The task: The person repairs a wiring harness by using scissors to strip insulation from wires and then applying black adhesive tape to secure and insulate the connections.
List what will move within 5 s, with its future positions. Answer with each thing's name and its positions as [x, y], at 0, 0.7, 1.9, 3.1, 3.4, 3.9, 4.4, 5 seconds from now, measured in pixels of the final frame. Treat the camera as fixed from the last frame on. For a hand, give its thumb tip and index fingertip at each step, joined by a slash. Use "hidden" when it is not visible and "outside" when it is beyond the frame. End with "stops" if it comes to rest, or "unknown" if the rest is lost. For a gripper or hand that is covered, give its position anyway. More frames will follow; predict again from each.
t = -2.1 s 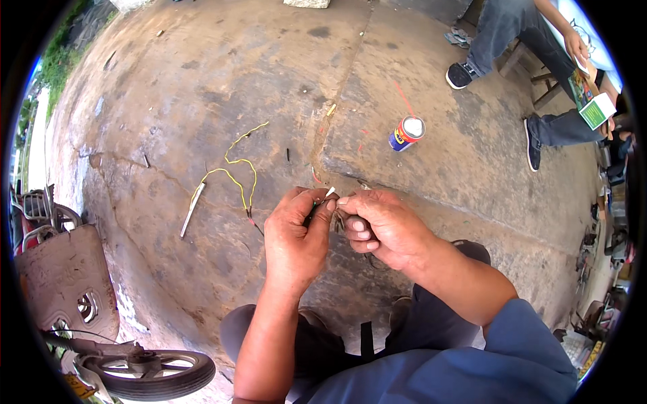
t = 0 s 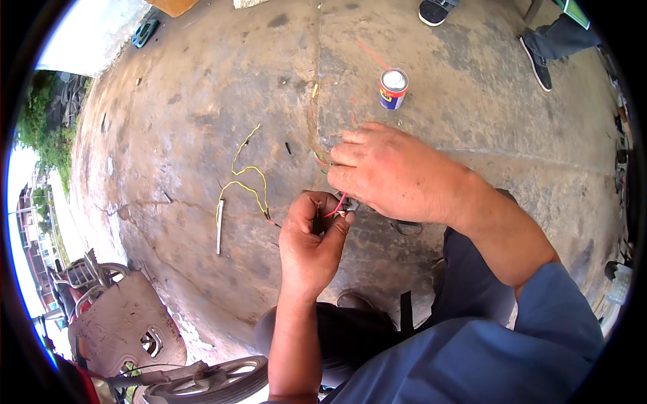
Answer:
wiring harness with white connector: [337, 209] [326, 204] [330, 200] [281, 195] [238, 191] [294, 194] [337, 179] [323, 180]
left hand: [347, 214]/[338, 209] [327, 208]/[321, 199] [310, 211]/[305, 202] [285, 201]/[286, 202] [241, 200]/[245, 206] [304, 210]/[296, 213] [345, 196]/[337, 205] [332, 205]/[342, 200]
right hand: [357, 187]/[354, 183] [347, 208]/[345, 196] [328, 203]/[332, 200] [303, 172]/[289, 146] [346, 103]/[342, 87] [291, 201]/[296, 189] [336, 169]/[333, 168] [322, 163]/[316, 171]

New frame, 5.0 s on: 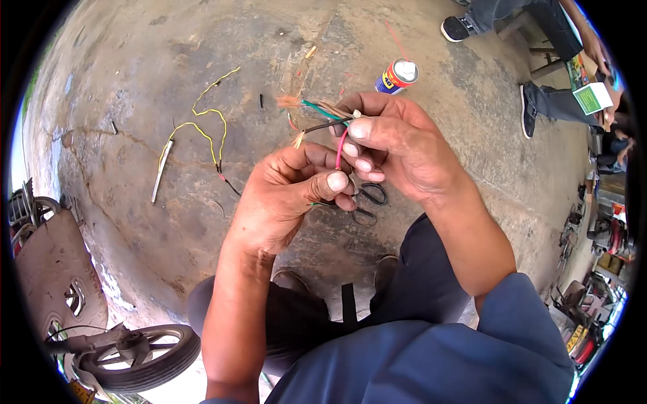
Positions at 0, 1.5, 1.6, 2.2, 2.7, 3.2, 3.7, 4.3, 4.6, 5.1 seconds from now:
wiring harness with white connector: [339, 141] [255, 127] [280, 134] [282, 131] [281, 140] [296, 132] [279, 129] [293, 132] [304, 132] [293, 132]
roll of black adhesive tape: hidden [347, 130] [351, 123] [362, 141] [327, 130] [339, 132] [350, 134] [356, 133] [350, 142] [346, 149]
left hand: [338, 175]/[345, 172] [287, 136]/[312, 127] [296, 137]/[320, 130] [331, 156]/[326, 142] [311, 139]/[318, 148] [308, 139]/[323, 159] [328, 154]/[322, 138] [333, 158]/[335, 156] [347, 167]/[344, 165] [329, 169]/[320, 150]
right hand: [354, 121]/[336, 129] [366, 146]/[345, 126] [381, 135]/[350, 124] [397, 123]/[370, 123] [368, 124]/[332, 106] [357, 145]/[337, 104] [381, 116]/[338, 132] [349, 153]/[336, 100] [367, 152]/[323, 129] [369, 151]/[318, 138]

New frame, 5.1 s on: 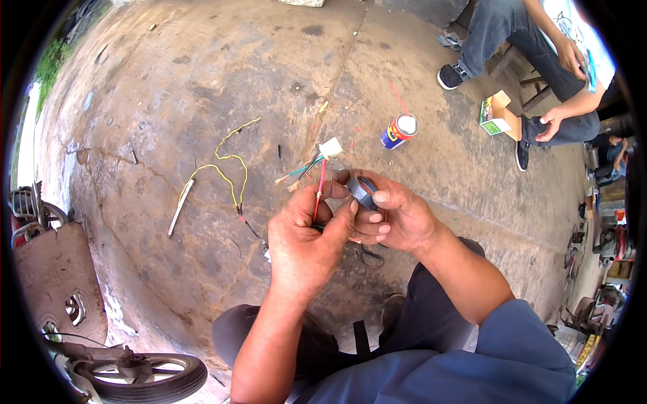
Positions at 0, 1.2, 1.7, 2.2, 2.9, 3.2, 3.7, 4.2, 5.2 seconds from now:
wiring harness with white connector: [321, 179] [324, 178] [341, 187] [346, 193] [346, 192] [336, 190] [341, 190] [319, 178] [331, 183]
right hand: [381, 193]/[340, 184] [368, 184]/[351, 167] [370, 179]/[347, 169] [348, 190]/[339, 194] [353, 187]/[341, 189] [353, 183]/[340, 186] [353, 184]/[342, 181] [368, 168]/[351, 172] [360, 179]/[341, 182]

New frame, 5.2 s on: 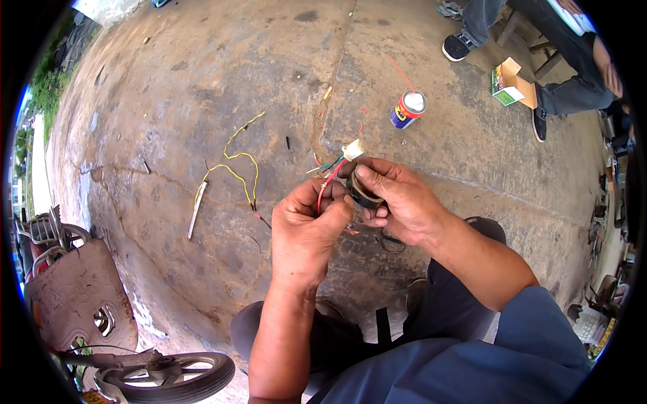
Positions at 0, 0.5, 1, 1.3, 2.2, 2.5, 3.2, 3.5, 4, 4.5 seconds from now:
wiring harness with white connector: [332, 175] [338, 173] [333, 175] [333, 175] [333, 175] [334, 175] [326, 173] [335, 173] [338, 170] [347, 169]
roll of black adhesive tape: [366, 189] [374, 178] [369, 189] [372, 192] [375, 198] [368, 208] [357, 201] [348, 190] [345, 187] [351, 192]
left hand: [346, 197]/[347, 192] [357, 198]/[351, 191] [349, 204]/[346, 205] [351, 208]/[345, 204] [344, 205]/[341, 201] [344, 208]/[340, 202] [334, 200]/[336, 195] [322, 194]/[321, 171] [328, 186]/[317, 156] [332, 186]/[319, 168]
right hand: [363, 167]/[343, 172] [370, 161]/[351, 158] [364, 170]/[346, 169] [363, 170]/[345, 177] [362, 176]/[351, 190] [360, 197]/[334, 189] [358, 197]/[348, 199] [350, 184]/[341, 185] [345, 182]/[333, 185] [348, 182]/[332, 179]

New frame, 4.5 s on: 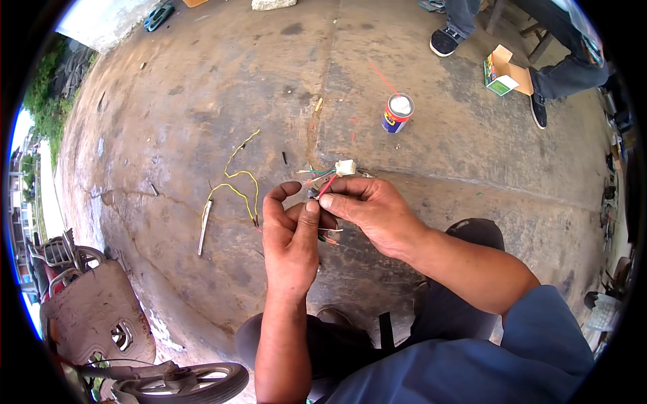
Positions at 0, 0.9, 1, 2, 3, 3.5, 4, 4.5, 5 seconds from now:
wiring harness with white connector: [327, 185] [330, 183] [331, 183] [315, 186] [320, 196] [320, 201] [302, 189] [211, 180] [272, 189]
roll of black adhesive tape: [334, 206] [348, 214] [349, 215] [345, 206] [359, 194] [355, 202] [345, 207] [350, 212] [356, 217]
left hand: [313, 203]/[301, 186] [313, 213]/[320, 197] [314, 212]/[322, 197] [313, 206]/[310, 189] [326, 213]/[330, 202] [324, 208]/[324, 201] [312, 194]/[314, 187] [218, 179]/[225, 170] [274, 188]/[277, 183]
right hand: [327, 198]/[314, 196] [333, 192]/[326, 201] [333, 193]/[327, 201] [330, 217]/[323, 197] [342, 216]/[334, 177] [339, 210]/[329, 202] [328, 218]/[331, 210] [359, 180]/[372, 182] [349, 143]/[346, 151]

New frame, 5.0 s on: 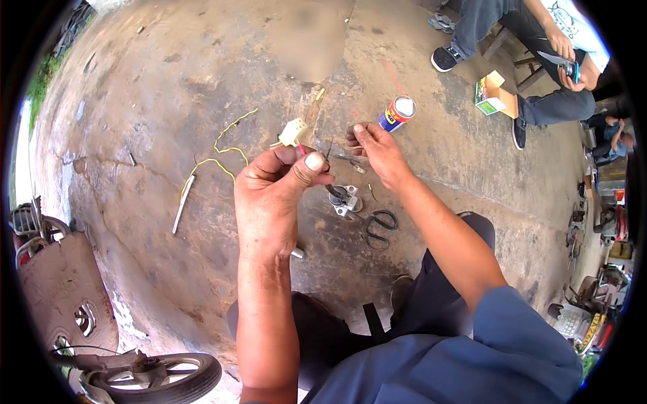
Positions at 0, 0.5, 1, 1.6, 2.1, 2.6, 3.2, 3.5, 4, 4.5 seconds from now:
wiring harness with white connector: [305, 154] [337, 172] [358, 189] [355, 164] [354, 146] [353, 149] [342, 161] [345, 159] [340, 157] [329, 157]
left hand: [310, 152]/[310, 149] [335, 177]/[350, 174] [372, 206]/[369, 196] [357, 194]/[354, 175] [335, 175]/[336, 159] [324, 175]/[329, 168] [313, 170]/[315, 166] [337, 187]/[330, 174] [330, 178]/[331, 177] [323, 176]/[322, 169]
right hand: [358, 131]/[352, 138] [337, 160]/[324, 154] [352, 180]/[334, 167] [366, 143]/[353, 138] [371, 134]/[360, 125] [379, 135]/[368, 127] [373, 153]/[349, 138] [355, 140]/[337, 148] [355, 143]/[355, 149] [342, 151]/[340, 167]

